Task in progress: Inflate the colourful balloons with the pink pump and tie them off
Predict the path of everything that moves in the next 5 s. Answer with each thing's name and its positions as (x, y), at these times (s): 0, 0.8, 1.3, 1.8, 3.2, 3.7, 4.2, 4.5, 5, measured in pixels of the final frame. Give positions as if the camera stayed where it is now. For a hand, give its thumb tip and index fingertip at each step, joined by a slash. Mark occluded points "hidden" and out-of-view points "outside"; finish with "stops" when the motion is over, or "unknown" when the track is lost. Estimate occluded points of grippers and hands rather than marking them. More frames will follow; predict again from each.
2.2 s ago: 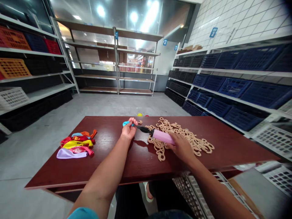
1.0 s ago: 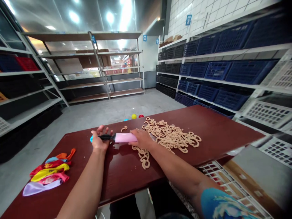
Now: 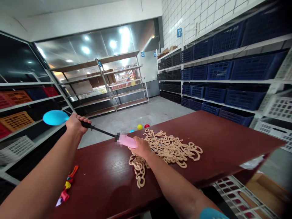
light blue balloon: (55, 117) (76, 120) (70, 115) (80, 122) (49, 107) (82, 124) (50, 107) (82, 111) (50, 116)
left hand: (78, 113)/(78, 119) (96, 118)/(96, 124) (91, 112)/(92, 119) (99, 118)/(101, 125) (83, 106)/(83, 114) (105, 120)/(107, 127) (85, 106)/(85, 113) (106, 113)/(108, 121) (87, 113)/(85, 120)

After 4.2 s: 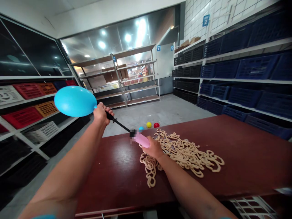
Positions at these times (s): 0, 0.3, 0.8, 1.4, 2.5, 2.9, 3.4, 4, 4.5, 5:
light blue balloon: (75, 102) (100, 107) (75, 109) (100, 118) (97, 114) (64, 99) (101, 110) (66, 93) (101, 112) (61, 93)
left hand: (103, 101)/(103, 109) (122, 110)/(123, 118) (104, 108)/(103, 115) (122, 117)/(123, 124) (121, 117)/(121, 123) (100, 104)/(98, 110) (123, 115)/(123, 122) (101, 102)/(99, 109) (123, 115)/(124, 122) (99, 101)/(98, 109)

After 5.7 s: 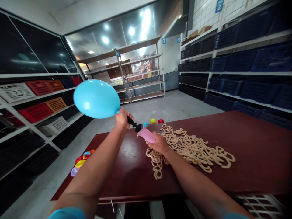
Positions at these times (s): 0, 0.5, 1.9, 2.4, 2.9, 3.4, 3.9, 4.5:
pink hand pump: (146, 134) (148, 133) (145, 134) (147, 133) (145, 133) (145, 133) (146, 133) (166, 147)
light blue balloon: (97, 99) (84, 89) (103, 103) (69, 82) (103, 100) (61, 83) (101, 102) (109, 119)
left hand: (124, 106)/(123, 113) (117, 98)/(117, 105) (129, 111)/(129, 118) (111, 94)/(111, 102) (130, 109)/(130, 117) (109, 95)/(109, 103) (129, 110)/(129, 117) (133, 124)/(134, 130)
right hand: (148, 142)/(151, 136) (148, 142)/(151, 137) (149, 143)/(152, 136) (148, 142)/(151, 136) (149, 142)/(152, 136) (148, 141)/(151, 135) (148, 142)/(152, 136) (147, 142)/(143, 133)

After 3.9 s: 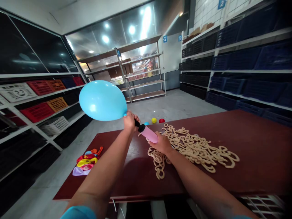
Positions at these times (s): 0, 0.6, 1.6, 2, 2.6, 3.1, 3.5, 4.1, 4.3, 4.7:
pink hand pump: (148, 133) (169, 147) (156, 151) stops
light blue balloon: (103, 101) (110, 118) (143, 117) (157, 116) (150, 114) (121, 116) (132, 121) (130, 122) (132, 122) (134, 115)
left hand: (130, 109)/(131, 117) (134, 124)/(136, 129) unknown
right hand: (149, 142)/(154, 135) (148, 142)/(145, 132) unknown

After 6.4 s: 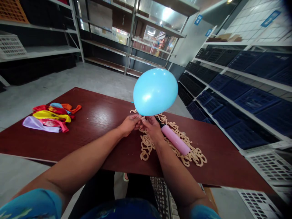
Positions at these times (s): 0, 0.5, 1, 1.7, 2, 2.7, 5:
light blue balloon: (156, 92) (145, 96) (152, 100) (153, 92) (155, 93) (140, 96) (127, 99)
tan tying string: (142, 120) (143, 114) (111, 97) (131, 109) (131, 110) (133, 113) (138, 121)
left hand: (143, 116)/(140, 122) (133, 110)/(134, 114) (134, 112)/(132, 115) (133, 110)/(128, 114) (132, 110)/(130, 113) (133, 111)/(133, 118) (140, 119)/(136, 123)
right hand: (143, 120)/(144, 117) (158, 115)/(155, 119) (112, 99)/(114, 97) (134, 113)/(129, 112) (136, 112)/(135, 115) (135, 115)/(134, 113) unknown

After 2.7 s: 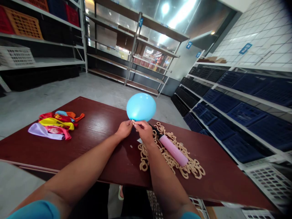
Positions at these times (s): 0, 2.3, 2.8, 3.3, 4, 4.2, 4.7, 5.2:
light blue balloon: (141, 107) (130, 109) (131, 107) (145, 103) hidden hidden hidden hidden
tan tying string: (134, 122) (139, 130) (137, 126) hidden hidden hidden hidden hidden
orange balloon: (75, 116) (75, 116) (75, 116) (75, 116) (73, 123) (72, 126) (119, 120) (130, 124)
left hand: (134, 121)/(134, 127) (141, 128)/(137, 132) (137, 125)/(133, 129) (140, 114)/(138, 117) (92, 111)/(87, 111) (84, 119)/(82, 118) (120, 121)/(121, 118) (133, 120)/(134, 128)

